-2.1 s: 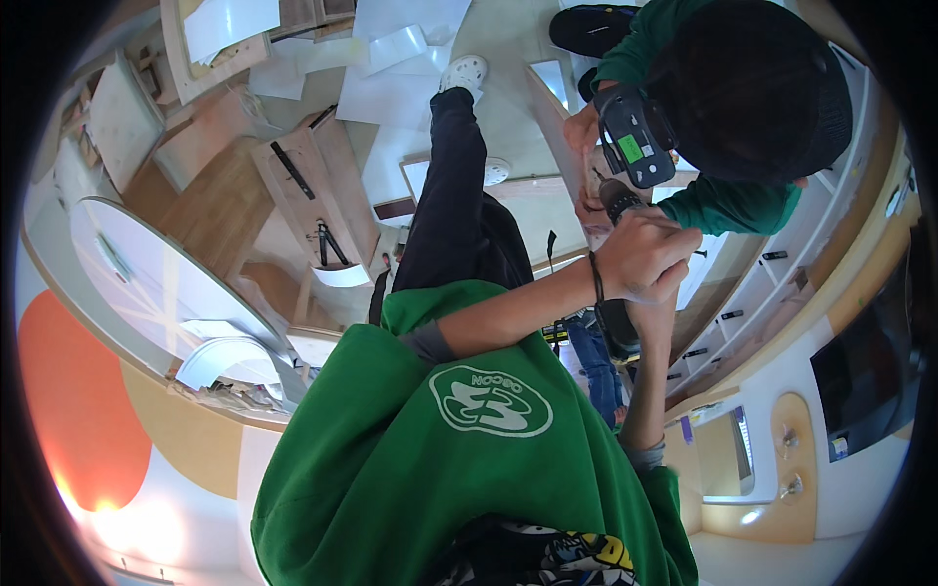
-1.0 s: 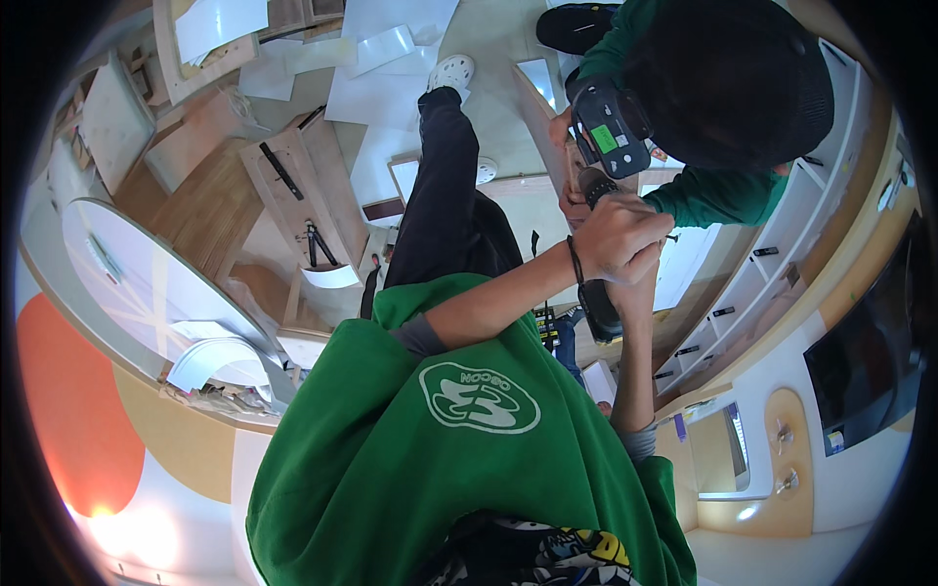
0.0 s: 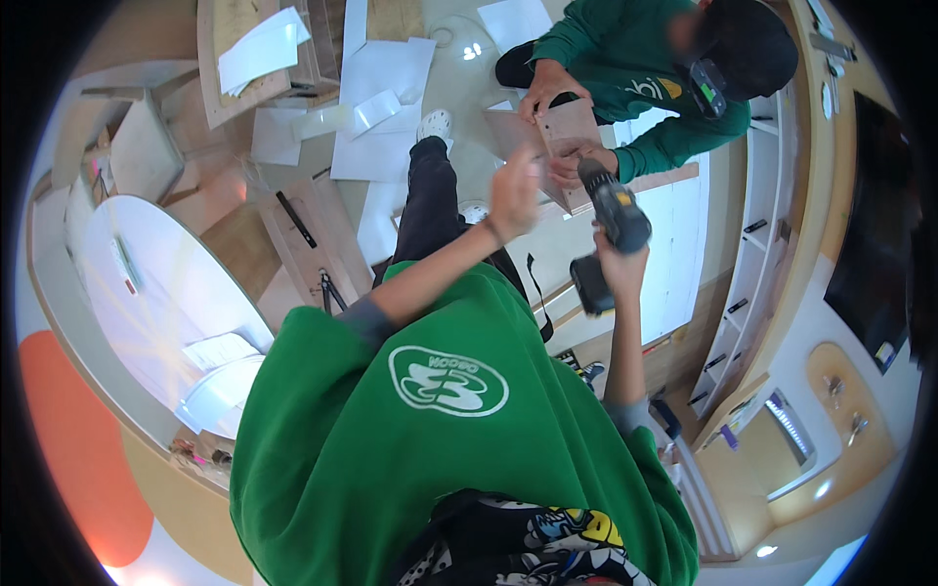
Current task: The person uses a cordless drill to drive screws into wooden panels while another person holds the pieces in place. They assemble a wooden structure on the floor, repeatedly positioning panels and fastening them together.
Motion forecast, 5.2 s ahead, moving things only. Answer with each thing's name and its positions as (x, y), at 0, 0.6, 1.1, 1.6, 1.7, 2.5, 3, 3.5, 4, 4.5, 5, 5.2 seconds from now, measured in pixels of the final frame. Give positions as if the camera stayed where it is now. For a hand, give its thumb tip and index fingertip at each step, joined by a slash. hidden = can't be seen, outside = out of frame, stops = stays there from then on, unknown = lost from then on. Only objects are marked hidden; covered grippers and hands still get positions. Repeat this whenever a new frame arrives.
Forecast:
gray and yellow cordless drill: (619, 212) (606, 363) (598, 365) (604, 372) (609, 375) (609, 380) (609, 374) (610, 378) (600, 378) (594, 368) (570, 279) (566, 224)
small black screw: hidden (575, 256) (584, 267) (581, 278) (582, 278) (608, 273) (604, 262) (607, 271) (615, 266) (598, 254) (569, 182) (560, 139)
left hand: (542, 169)/(542, 162) (567, 251)/(575, 249) (579, 263)/(586, 260) (580, 273)/(582, 274) (582, 273)/(581, 275) (608, 285)/(599, 280) (613, 272)/(605, 263) (613, 282)/(608, 274) (616, 272)/(613, 279) (597, 259)/(596, 273) (565, 187)/(567, 205) (558, 148)/(563, 163)
right hand: (599, 233)/(603, 219) (574, 373)/(581, 357) (566, 377)/(578, 361) (578, 381)/(594, 364) (584, 383)/(603, 364) (582, 391)/(615, 357) (589, 384)/(628, 348) (589, 385)/(628, 354) (583, 383)/(626, 352) (577, 377)/(620, 345) (550, 297)/(600, 258) (552, 244)/(596, 209)

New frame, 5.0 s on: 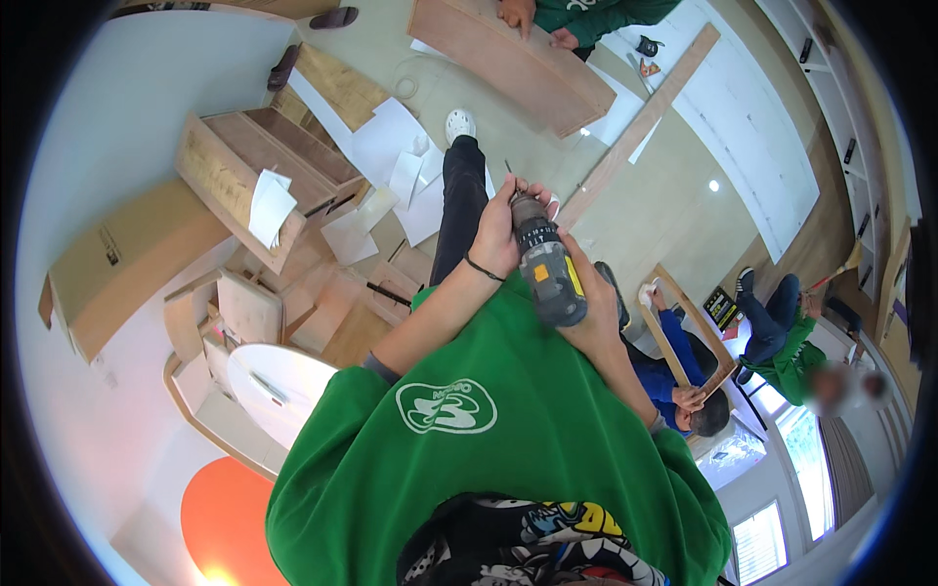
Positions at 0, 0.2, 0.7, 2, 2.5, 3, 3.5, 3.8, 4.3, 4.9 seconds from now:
gray and yellow cordless drill: (547, 268) (510, 217) (496, 186) (567, 168) (570, 164) (568, 165) (570, 162) (568, 162) (537, 145) (533, 140)
small black screw: (509, 167) (481, 134) (496, 136) (552, 142) (553, 141) (556, 143) (556, 143) (555, 142) (521, 128) (520, 128)
left hand: (510, 174)/(521, 189) (485, 141)/(496, 153) (494, 138)/(503, 147) (554, 142)/(561, 147) (558, 143)/(562, 146) (560, 145)/(562, 148) (560, 146)/(561, 148) (556, 143)/(559, 145) (522, 129)/(528, 131) (520, 128)/(529, 129)
right hand: (540, 295)/(565, 228) (510, 244)/(531, 181) (497, 210)/(515, 161) (553, 176)/(555, 174) (557, 172)/(559, 172) (554, 171)/(557, 173) (556, 170)/(559, 171) (555, 171)/(559, 170) (527, 160)/(541, 138) (524, 154)/(536, 134)

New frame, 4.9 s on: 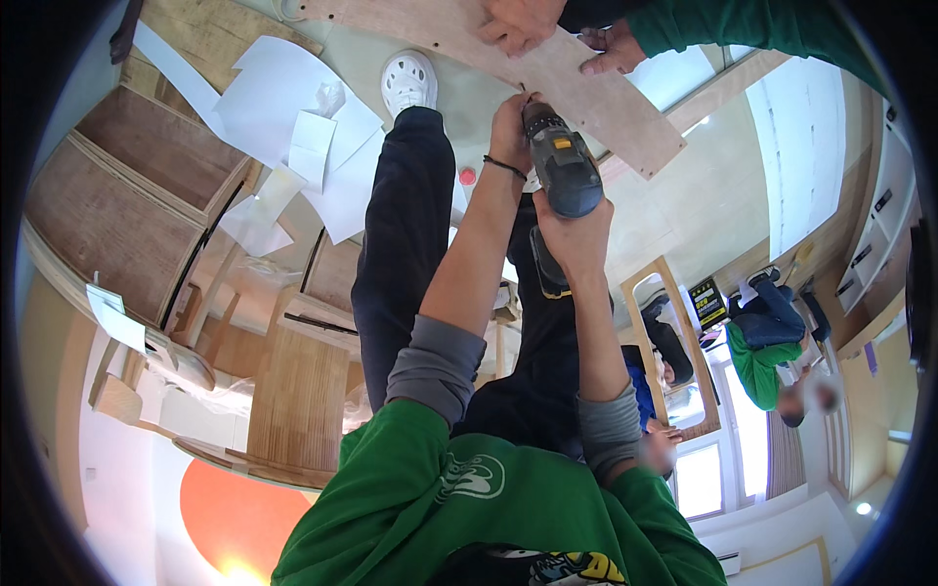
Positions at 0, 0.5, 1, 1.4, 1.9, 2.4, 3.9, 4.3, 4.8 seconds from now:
gray and yellow cordless drill: (564, 163) (561, 143) (566, 147) (546, 125) (542, 122) (541, 121) (598, 118) (592, 120) (591, 115)
small black screw: (522, 88) (523, 86) (521, 87) (520, 88) (520, 88) (520, 88) (520, 88) (541, 80) (527, 84)
left hand: (524, 93)/(541, 96) (525, 87)/(544, 90) (538, 132)/(538, 102) (606, 143)/(590, 163) (615, 139)/(595, 148) (606, 132)/(590, 144) (511, 102)/(498, 87) (539, 83)/(545, 73) (510, 82)/(503, 93)
right hand: (540, 194)/(573, 146) (540, 177)/(570, 131) (544, 170)/(567, 133) (572, 158)/(578, 132) (574, 158)/(579, 134) (570, 153)/(575, 129) (585, 149)/(593, 136) (580, 153)/(588, 141) (582, 147)/(585, 128)

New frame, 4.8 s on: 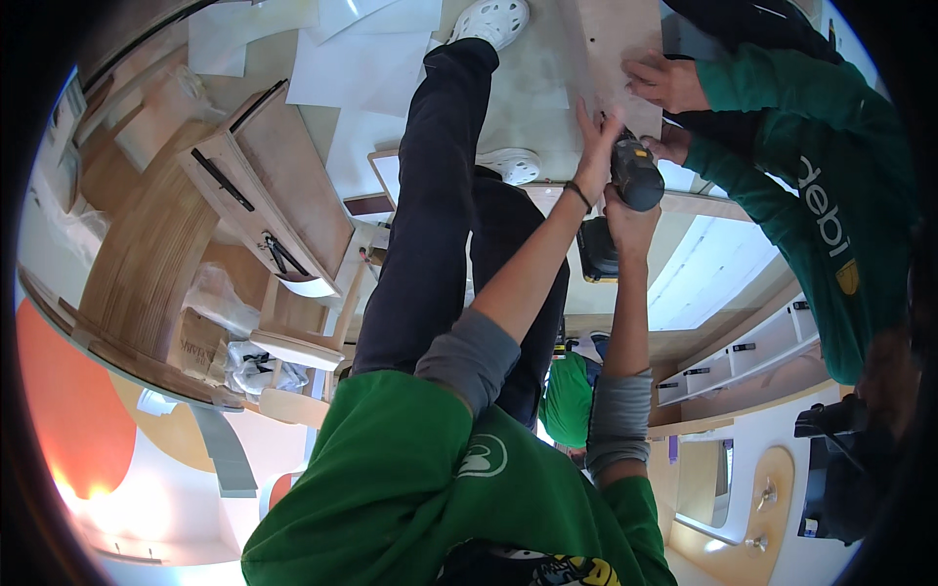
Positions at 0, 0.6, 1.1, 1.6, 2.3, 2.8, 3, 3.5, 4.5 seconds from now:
gray and yellow cordless drill: (633, 173) (626, 164) (613, 163) (609, 150) (530, 294) (572, 270) (559, 273) (537, 273) (563, 477)
left hand: (620, 116)/(579, 102) (657, 205)/(592, 124) (645, 200)/(610, 130) (622, 181)/(579, 99) unknown
right hand: (611, 187)/(619, 176) (605, 187)/(619, 170) (597, 179)/(629, 148) (608, 184)/(629, 141) (523, 322)/(555, 262) (557, 306)/(602, 246) (547, 310)/(592, 246) (530, 310)/(575, 240) (512, 497)/(555, 470)

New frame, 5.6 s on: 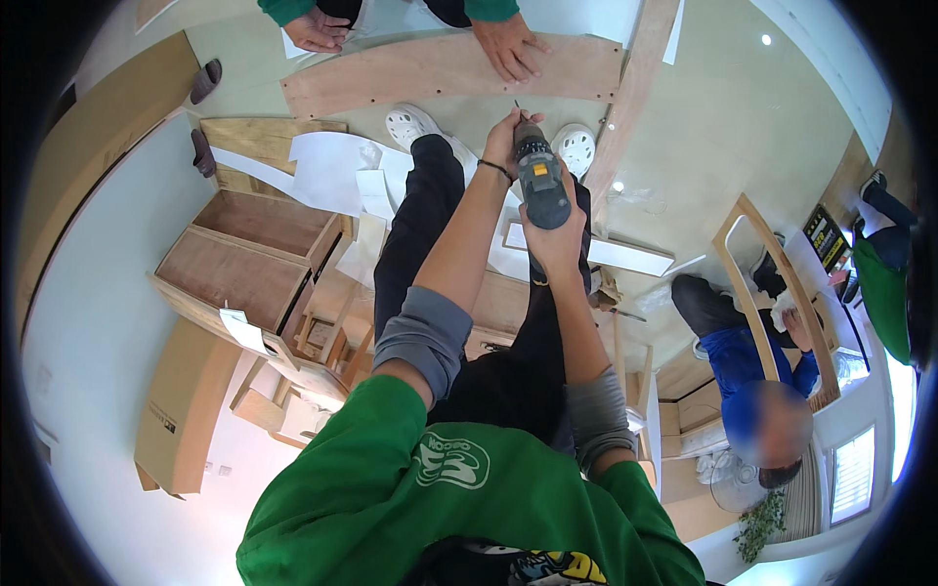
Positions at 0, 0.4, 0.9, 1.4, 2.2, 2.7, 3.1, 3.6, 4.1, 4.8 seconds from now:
gray and yellow cordless drill: (539, 179) (522, 153) (508, 139) (498, 133) (496, 129) (492, 130) (489, 132) (486, 128) stops
left hand: (515, 107)/(525, 116) (507, 95)/(515, 103) (506, 91)/(516, 97) (516, 142)/(496, 112) (511, 140)/(497, 114) (509, 141)/(493, 114) (501, 138)/(489, 117) (501, 139)/(487, 114) (502, 134)/(487, 111) (497, 121)/(482, 106)
right hand: (526, 199)/(559, 156) (511, 177)/(544, 135) (499, 164)/(533, 121) (498, 161)/(527, 116) unknown

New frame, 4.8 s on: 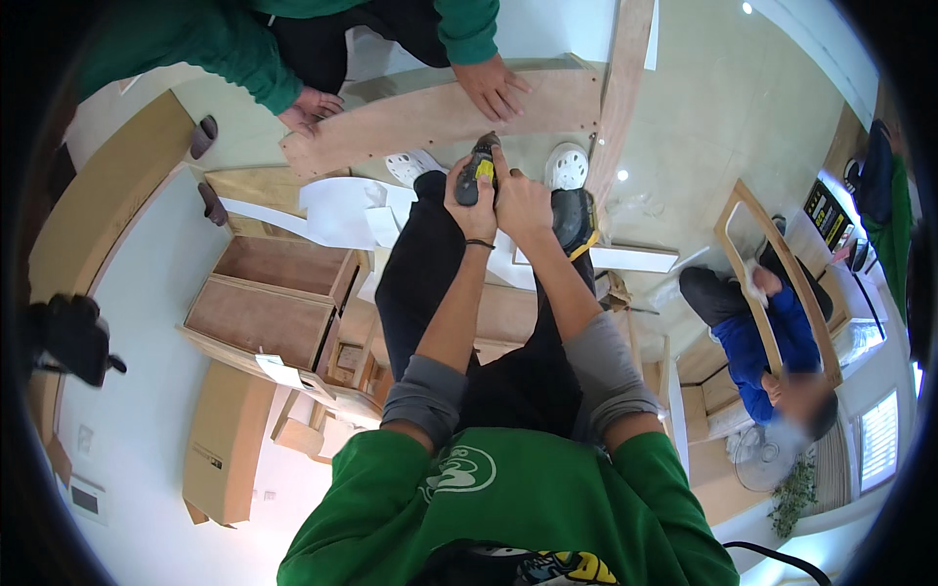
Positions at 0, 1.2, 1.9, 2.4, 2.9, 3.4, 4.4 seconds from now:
gray and yellow cordless drill: (475, 173) outside outside outside outside (516, 581) (392, 529)
few spare black screws: hidden (438, 522) (439, 511) (448, 503) (444, 481) (436, 455) hidden
left hand: (487, 172)/(471, 157) (403, 521)/(417, 521) (398, 521)/(407, 499) (411, 509)/(420, 490) (410, 483)/(425, 468) (406, 457)/(419, 439) (365, 366)/(368, 361)
right hand: (497, 187)/(503, 144) (551, 577)/outside (553, 582)/outside outside (543, 581)/outside (528, 571)/outside (420, 537)/(360, 521)

